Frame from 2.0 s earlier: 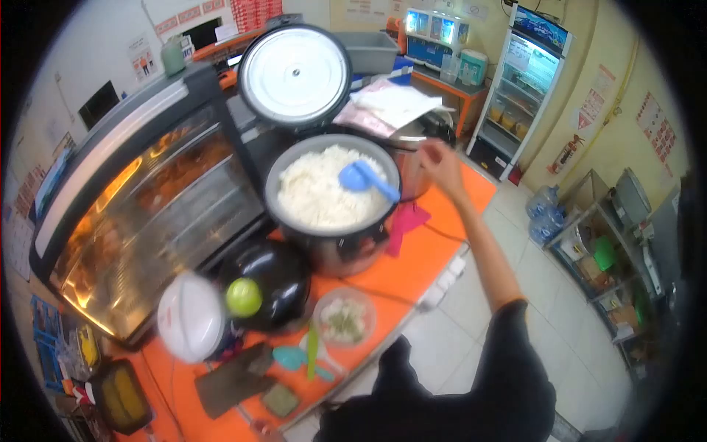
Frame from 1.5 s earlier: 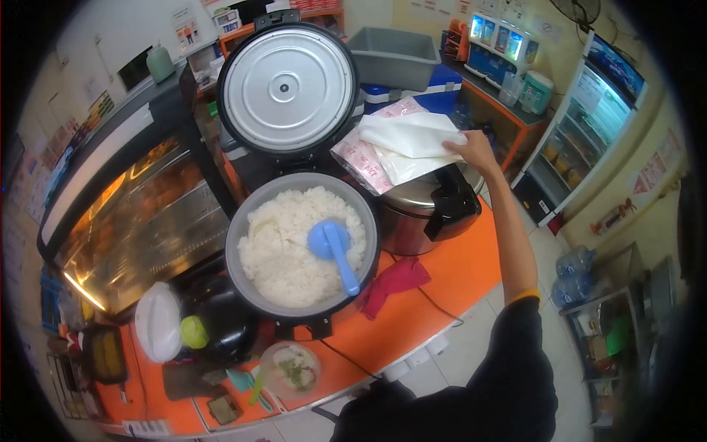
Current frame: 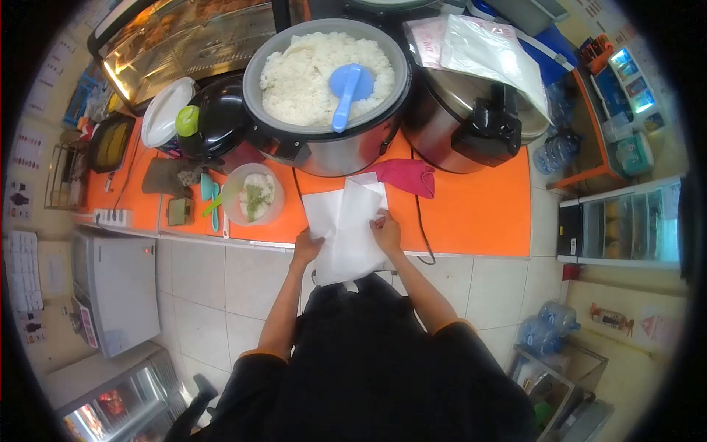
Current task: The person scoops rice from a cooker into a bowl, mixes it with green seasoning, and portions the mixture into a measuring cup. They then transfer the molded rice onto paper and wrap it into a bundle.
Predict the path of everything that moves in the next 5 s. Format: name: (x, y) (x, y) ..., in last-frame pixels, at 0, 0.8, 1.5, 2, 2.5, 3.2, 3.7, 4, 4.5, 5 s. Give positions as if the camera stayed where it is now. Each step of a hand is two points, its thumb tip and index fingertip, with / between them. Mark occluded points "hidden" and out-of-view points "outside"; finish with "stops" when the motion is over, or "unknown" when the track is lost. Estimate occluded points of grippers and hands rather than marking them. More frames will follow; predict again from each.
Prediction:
white wrapping paper sheets: (347, 230) (354, 210) (405, 231) (539, 207) hidden hidden hidden hidden hidden hidden
left hand: (323, 235)/(316, 223) (336, 221)/(320, 213) (383, 222)/(377, 210) (555, 182)/(557, 178) (570, 103)/(568, 103) (499, 8)/(495, 9) (472, 6)/(471, 9) outside outside outside
right hand: (369, 222)/(378, 209) (331, 233)/(340, 218) (529, 296)/(530, 285) (565, 236)/(561, 231) (572, 175)/(569, 176) (524, 36)/(521, 37) outside outside outside outside

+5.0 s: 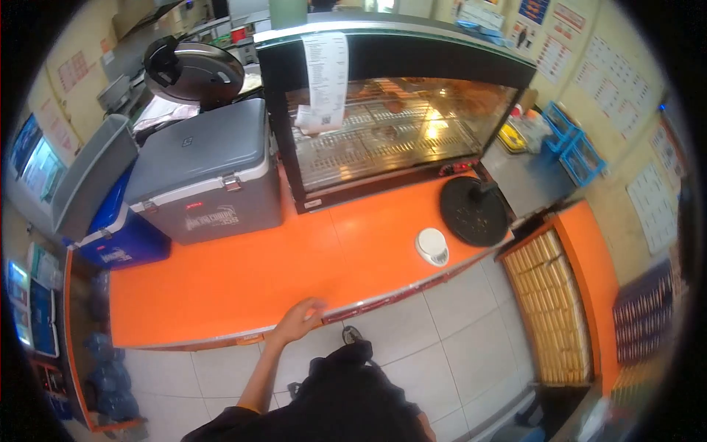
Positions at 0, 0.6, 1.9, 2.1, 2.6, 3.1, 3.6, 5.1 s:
left hand: (322, 309)/(324, 303) (531, 223)/(544, 205) (335, 367)/(324, 367) (343, 387)/(339, 387) (307, 410)/(302, 409) (307, 376)/(306, 373) (337, 394)/(334, 394) (336, 404)/(333, 403)
right hand: (408, 405)/(409, 400) (431, 360)/(430, 356) (416, 282)/(398, 273) (386, 179)/(390, 146) (325, 136)/(348, 89) (366, 107)/(385, 68) (382, 262)/(377, 241) (383, 295)/(379, 269)

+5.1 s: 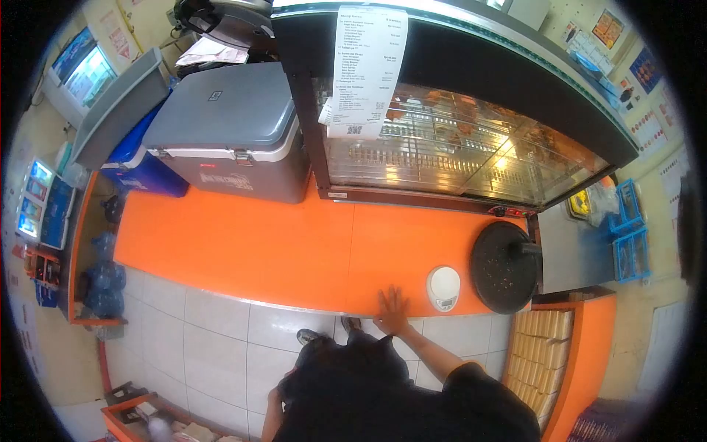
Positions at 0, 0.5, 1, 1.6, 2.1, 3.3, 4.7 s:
left hand: (288, 386)/(287, 383) (288, 382)/(286, 379) (291, 382)/(289, 380) (290, 383)/(289, 381) (287, 384)/(286, 382) (189, 357)/(194, 356) (117, 184)/(119, 185)

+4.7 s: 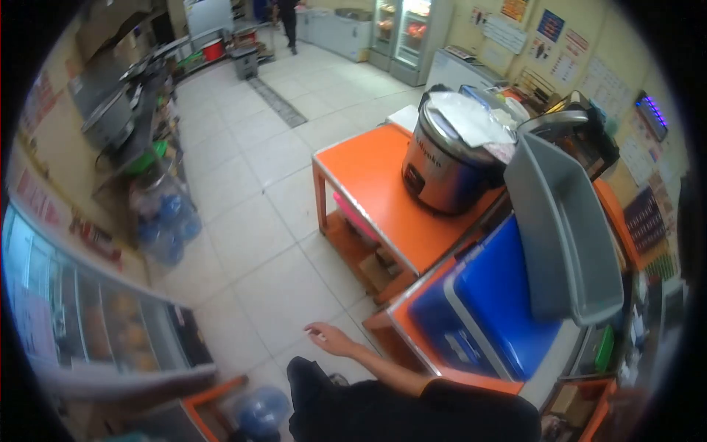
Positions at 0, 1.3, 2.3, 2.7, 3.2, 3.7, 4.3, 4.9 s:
white rice paddle: hidden hidden (465, 112) (455, 93) (462, 89) (461, 97) (460, 107) (453, 104)
left hand: (298, 415)/(299, 413) (289, 107)/(290, 110) (449, 90)/(453, 93) (458, 101)/(462, 107) (473, 105)/(475, 110) stops
right hand: (315, 336)/(310, 329) (378, 84)/(380, 85) (457, 107)/(461, 112) (451, 88)/(452, 93) (463, 87)/(461, 91) (460, 110)/(459, 112) (460, 105)/(458, 109) (451, 101)/(448, 103)

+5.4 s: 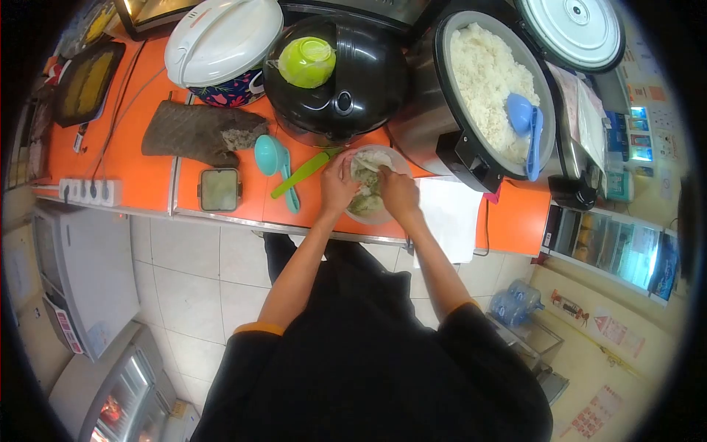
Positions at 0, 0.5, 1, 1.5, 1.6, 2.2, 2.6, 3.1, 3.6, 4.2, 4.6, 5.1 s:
white rice paddle: (372, 167) (370, 202) (378, 188) (385, 174) (394, 160) (366, 200) (370, 197) (374, 193) (379, 175) (373, 198) (375, 215) (383, 174)
left hand: (351, 155)/(356, 149) (348, 152)/(353, 146) (348, 155)/(352, 146) (353, 153)/(358, 146) (353, 153)/(358, 146) (354, 153)/(357, 146) (361, 159)/(365, 154) (364, 158)/(368, 152) (363, 159)/(368, 152) (361, 157)/(364, 151) (365, 156)/(369, 151) (365, 160)/(370, 153)
right hand: (380, 175)/(382, 173) (387, 205)/(392, 208) (374, 188)/(378, 191) (400, 178)/(401, 180) (407, 169)/(407, 171) (380, 202)/(383, 204) (383, 205)/(386, 206) (390, 202)/(393, 203) (387, 181)/(389, 184) (381, 205)/(385, 203) (383, 215)/(389, 215) (393, 180)/(395, 180)

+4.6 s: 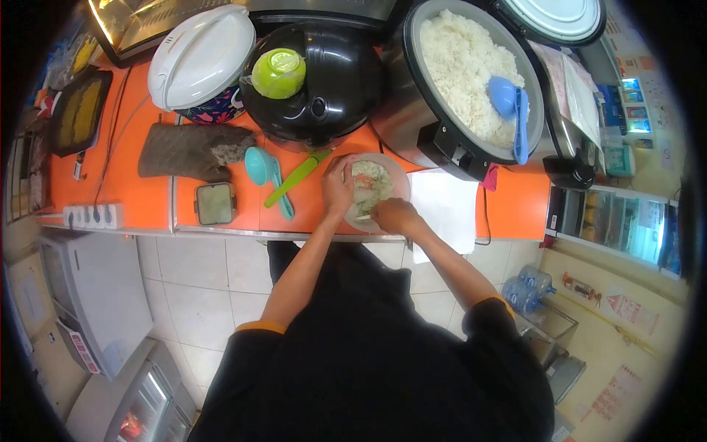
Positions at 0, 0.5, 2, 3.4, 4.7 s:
white rice paddle: (368, 214) (371, 173) hidden (362, 187) (371, 190)
teal measuring cup with handle: (264, 173) (264, 173) (306, 201) (315, 171) (337, 197)
green plastic knife: (294, 180) (294, 180) (312, 187) (288, 159) (288, 159)
left hand: (350, 158)/(353, 152) (349, 161)/(355, 154) (287, 243)/(286, 209) (332, 201)/(322, 199) (341, 234)/(323, 205)
right hand: (376, 214)/(382, 213) (382, 178)/(384, 178) (404, 196)/(406, 195) (360, 187)/(359, 174) (374, 211)/(383, 202)

